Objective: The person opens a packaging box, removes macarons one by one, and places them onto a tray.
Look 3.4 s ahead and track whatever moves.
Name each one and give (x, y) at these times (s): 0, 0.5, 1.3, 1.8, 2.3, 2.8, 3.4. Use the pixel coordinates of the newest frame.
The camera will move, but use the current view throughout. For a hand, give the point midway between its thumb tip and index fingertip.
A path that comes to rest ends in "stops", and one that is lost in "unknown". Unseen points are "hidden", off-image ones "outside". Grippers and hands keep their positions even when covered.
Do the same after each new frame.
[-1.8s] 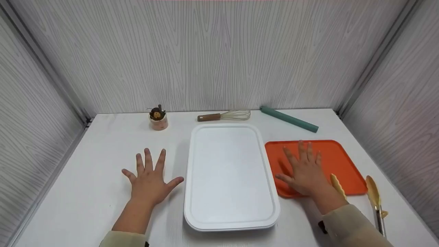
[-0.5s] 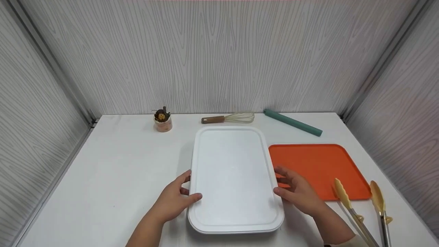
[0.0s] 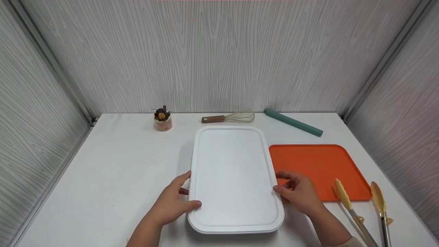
white plastic box lid: (234, 177) (234, 177) (232, 166) (223, 160) (200, 163) (178, 167) (161, 174)
left hand: (194, 183) (192, 183) (188, 172) (176, 167) (153, 171) (129, 177) (111, 184)
right hand: (271, 176) (271, 179) (274, 171) (266, 180) (245, 188) (222, 195) (201, 202)

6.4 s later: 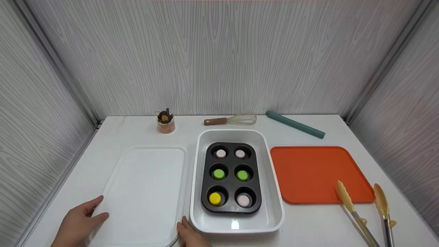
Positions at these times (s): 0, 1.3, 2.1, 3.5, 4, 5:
white plastic box lid: (144, 194) (145, 181) stops
yellow-tipped metal tongs: (371, 214) (371, 214) (371, 214) (370, 203) (351, 192) (301, 176)
left hand: (105, 201) (137, 208) (151, 206) (194, 183) stops

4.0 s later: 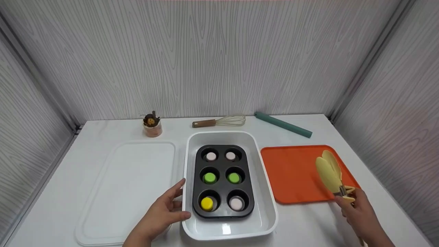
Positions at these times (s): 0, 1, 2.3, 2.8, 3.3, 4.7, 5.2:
yellow-tipped metal tongs: (341, 190) (294, 177) (241, 190) (236, 194) (233, 192) (231, 194) (238, 188)
yellow macaron: (206, 203) (206, 203) (206, 203) (206, 203) (206, 203) (206, 200) (210, 192)
right hand: (337, 187) (294, 173) (242, 187) (237, 192) (237, 190) (233, 194) (241, 187)

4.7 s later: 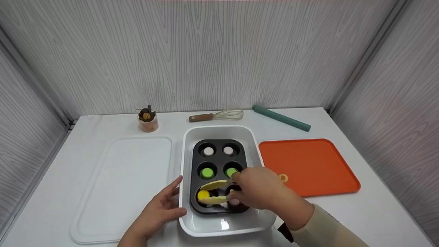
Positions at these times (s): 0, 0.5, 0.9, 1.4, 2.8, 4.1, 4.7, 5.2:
yellow-tipped metal tongs: (228, 190) (236, 184) (248, 171) (280, 141) (294, 147) (294, 141) (265, 145) (240, 155)
yellow macaron: (203, 196) (207, 187) (218, 173) (249, 139) (274, 146) stops
right hand: (231, 190) (239, 183) (251, 170) (281, 142) (294, 148) (293, 141) (266, 145) (242, 153)

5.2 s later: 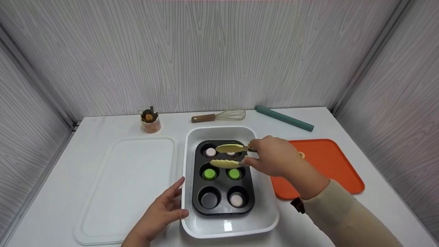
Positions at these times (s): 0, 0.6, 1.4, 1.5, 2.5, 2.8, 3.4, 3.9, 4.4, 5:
yellow-tipped metal tongs: (242, 156) (231, 165) (226, 168) (226, 168) (231, 161) (238, 151) (298, 130) (316, 136) (321, 145) (318, 150)
green macaron: (209, 174) (209, 174) (208, 171) (208, 171) (209, 162) (216, 150) (271, 122) (294, 129) (300, 141) (300, 148)
right hand: (244, 154) (234, 165) (229, 170) (229, 170) (234, 160) (242, 150) (299, 132) (317, 136) (322, 143) (321, 150)

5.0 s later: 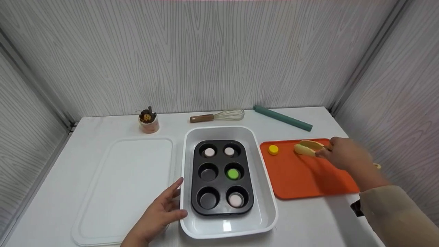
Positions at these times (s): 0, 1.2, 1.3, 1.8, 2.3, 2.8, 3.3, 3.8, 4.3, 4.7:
yellow-tipped metal tongs: (317, 150) (284, 137) (277, 135) (240, 139) (230, 146) (225, 149) (219, 150) (215, 150) (219, 149) (225, 143)
right hand: (320, 150) (286, 133) (280, 132) (244, 136) (232, 147) (229, 149) (224, 148) (224, 148) (225, 147) (232, 143)

